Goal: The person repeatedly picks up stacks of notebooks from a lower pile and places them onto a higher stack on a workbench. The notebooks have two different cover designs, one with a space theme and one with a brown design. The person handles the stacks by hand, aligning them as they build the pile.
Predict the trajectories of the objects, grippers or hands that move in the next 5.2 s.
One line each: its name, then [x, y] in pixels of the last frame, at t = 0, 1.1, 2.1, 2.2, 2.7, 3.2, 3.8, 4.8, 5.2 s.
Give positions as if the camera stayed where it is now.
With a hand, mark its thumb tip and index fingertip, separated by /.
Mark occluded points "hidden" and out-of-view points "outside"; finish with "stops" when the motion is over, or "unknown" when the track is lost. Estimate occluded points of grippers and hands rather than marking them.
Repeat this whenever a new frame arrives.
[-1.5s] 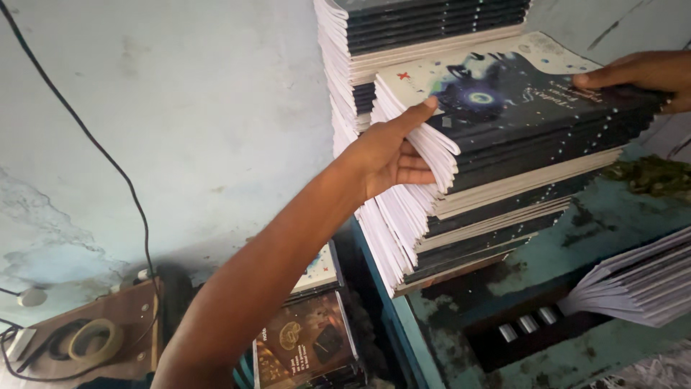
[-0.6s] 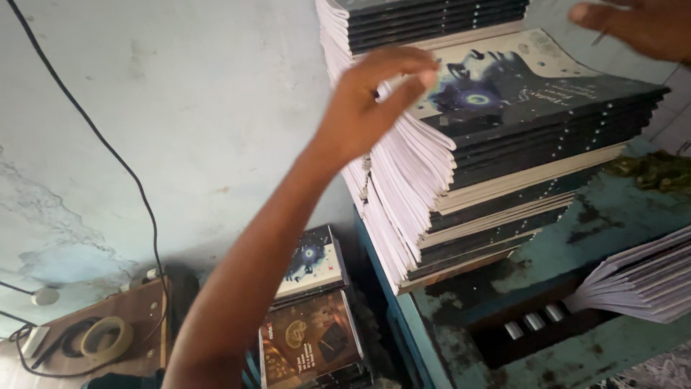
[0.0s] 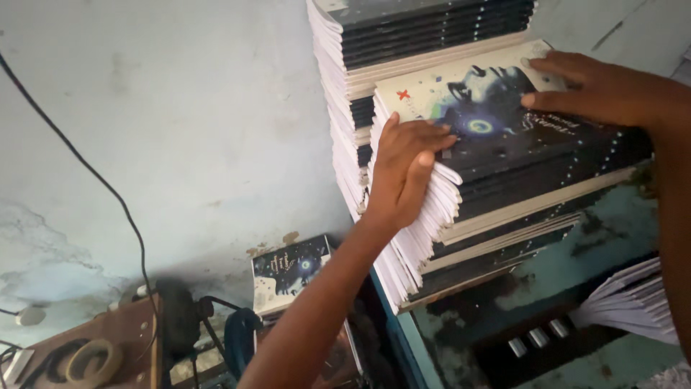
bundle of space-themed notebooks: [292, 272] [292, 272] [292, 272] [292, 272] [222, 273] [234, 270] [254, 266] [238, 263] [188, 261]
left hand: [427, 151]/[450, 140] [381, 176]/[379, 151] [256, 266]/[261, 262] [255, 274]/[260, 272] [262, 289]/[264, 291] [256, 302]/[262, 304] [254, 302]/[261, 302] [225, 282]/[229, 288] [220, 258]/[246, 261]
right hand: [526, 106]/[541, 62] [515, 139]/[527, 101] [286, 286]/[286, 275] [291, 289]/[292, 281] [319, 275]/[321, 291] [332, 273]/[327, 281] [318, 260]/[320, 270] [310, 268]/[315, 261] [305, 261]/[307, 251]

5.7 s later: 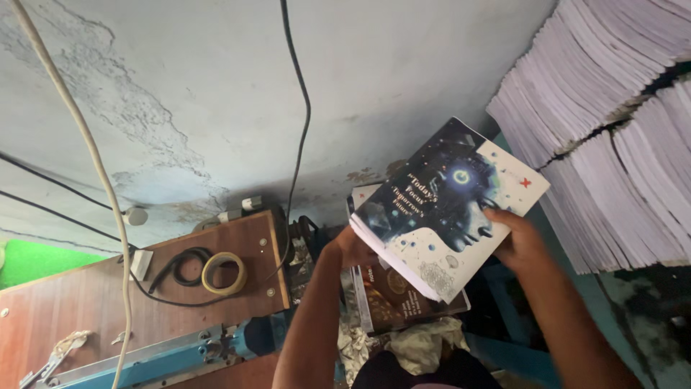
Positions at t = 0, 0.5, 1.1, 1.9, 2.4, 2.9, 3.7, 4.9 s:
bundle of space-themed notebooks: [448, 209] [454, 238] [469, 264] [465, 272] [468, 275] [459, 282] [442, 267] outside
left hand: [374, 230]/[387, 227] [404, 238]/[422, 229] [421, 258]/[441, 253] [415, 270]/[440, 272] [399, 246]/[426, 254] [402, 259]/[406, 255] [410, 272]/[412, 249] outside/[652, 107]
right hand: [489, 212]/[484, 202] [508, 231]/[491, 212] [520, 250]/[500, 227] [522, 257]/[496, 231] [521, 260]/[500, 239] [501, 270]/[490, 244] [473, 243]/[461, 248] outside

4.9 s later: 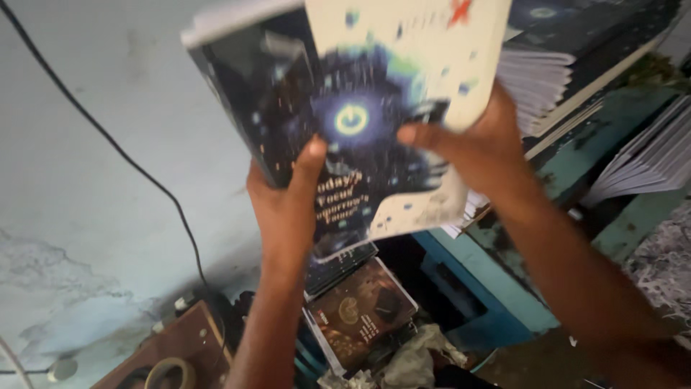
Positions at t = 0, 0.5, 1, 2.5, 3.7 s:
bundle of space-themed notebooks: [365, 121] outside outside outside outside
left hand: [318, 145]/[305, 138] outside outside unknown
right hand: [401, 138]/[413, 75] outside outside outside outside

